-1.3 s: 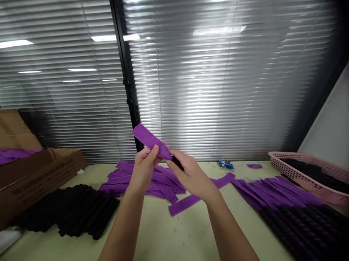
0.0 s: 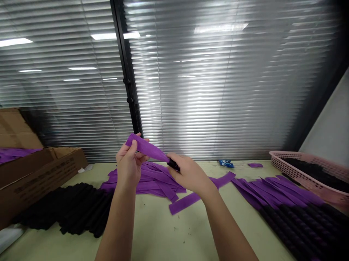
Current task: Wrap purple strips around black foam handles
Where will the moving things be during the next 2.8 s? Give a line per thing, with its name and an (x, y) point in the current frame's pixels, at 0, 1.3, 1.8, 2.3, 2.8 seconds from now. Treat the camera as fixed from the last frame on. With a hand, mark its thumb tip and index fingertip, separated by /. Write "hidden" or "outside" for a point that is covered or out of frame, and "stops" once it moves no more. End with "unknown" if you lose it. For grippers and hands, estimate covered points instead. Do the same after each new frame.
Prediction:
purple fabric strip: (161, 155) (161, 156) (161, 156) (163, 161) (152, 148)
black foam handle: (174, 165) (162, 157) (161, 157) (163, 162) (165, 160)
left hand: (140, 139)/(141, 134) (143, 142)/(139, 136) (143, 143)/(138, 136) (148, 143)/(145, 137) (154, 143)/(149, 137)
right hand: (169, 166)/(166, 161) (188, 162)/(182, 161) (198, 152)/(191, 158) (192, 152)/(189, 160) (165, 165)/(162, 158)

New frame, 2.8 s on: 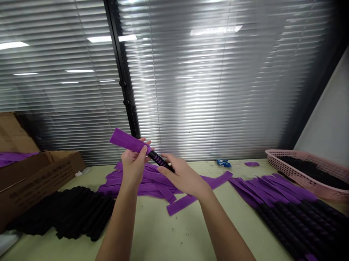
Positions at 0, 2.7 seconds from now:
right hand: (160, 166)/(158, 160) (286, 167)/(294, 163)

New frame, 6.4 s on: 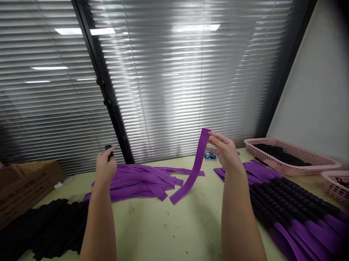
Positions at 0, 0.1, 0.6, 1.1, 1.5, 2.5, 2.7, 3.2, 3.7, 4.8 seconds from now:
purple fabric strip: (196, 168) (194, 167) (195, 161) (196, 153) (190, 149) (185, 171) (172, 184) (175, 188) (174, 186) (166, 187)
black foam handle: (109, 152) (128, 152) (178, 177) (163, 176) (141, 168) (142, 155) (149, 156) (145, 160) (145, 153) (147, 155)
left hand: (113, 158)/(115, 146) (134, 156)/(137, 147) (193, 201)/(188, 183) (170, 190)/(167, 189) (152, 162)/(149, 170) (156, 154)/(155, 163) (164, 156)/(162, 168) (157, 152)/(159, 158) (150, 152)/(140, 135) (150, 156)/(156, 148)
right hand: (210, 137)/(209, 133) (211, 136)/(208, 131) (215, 136)/(209, 125) (237, 133)/(238, 124) (247, 136)/(249, 133) (229, 136)/(240, 127) (204, 139)/(209, 126) (157, 168)/(164, 163) (162, 158)/(159, 145) (155, 161)/(152, 156)

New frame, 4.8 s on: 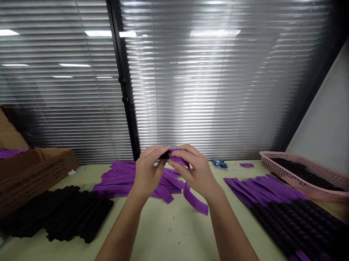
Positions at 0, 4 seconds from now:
purple fabric strip: (187, 191) (218, 185)
black foam handle: (162, 155) (190, 164)
right hand: (172, 162)/(168, 156) (201, 164)/(202, 167)

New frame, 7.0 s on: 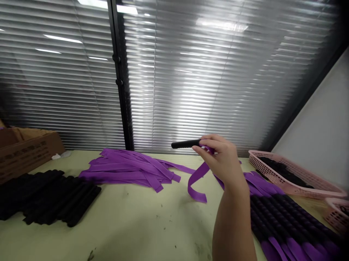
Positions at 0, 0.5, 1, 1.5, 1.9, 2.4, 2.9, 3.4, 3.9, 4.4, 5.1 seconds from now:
purple fabric strip: (194, 178) (172, 200) (185, 197) (186, 194) (187, 193) (187, 193) (186, 195) (195, 193) stops
black foam handle: (187, 144) (157, 177) (156, 187) (156, 188) (157, 190) (158, 192) (153, 187) (152, 188) (149, 187) (149, 187) (153, 189)
right hand: (195, 145)/(196, 147) (163, 179)/(162, 179) (163, 191)/(162, 188) (165, 190)/(166, 189) (165, 190)/(165, 191) (164, 193)/(161, 192) (163, 193)/(167, 176) (177, 187)/(169, 186) (163, 190)/(163, 185) (164, 189)/(165, 188) (166, 189)/(165, 188)

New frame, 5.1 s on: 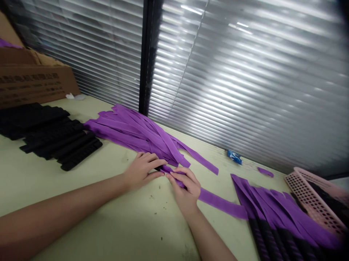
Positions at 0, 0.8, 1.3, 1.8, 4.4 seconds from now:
left hand: (164, 172)/(166, 164) (163, 174)/(165, 166) (162, 175)/(165, 170) (163, 178)/(164, 172) unknown
right hand: (170, 175)/(169, 174) (167, 179)/(166, 178) (166, 180)/(165, 179) stops

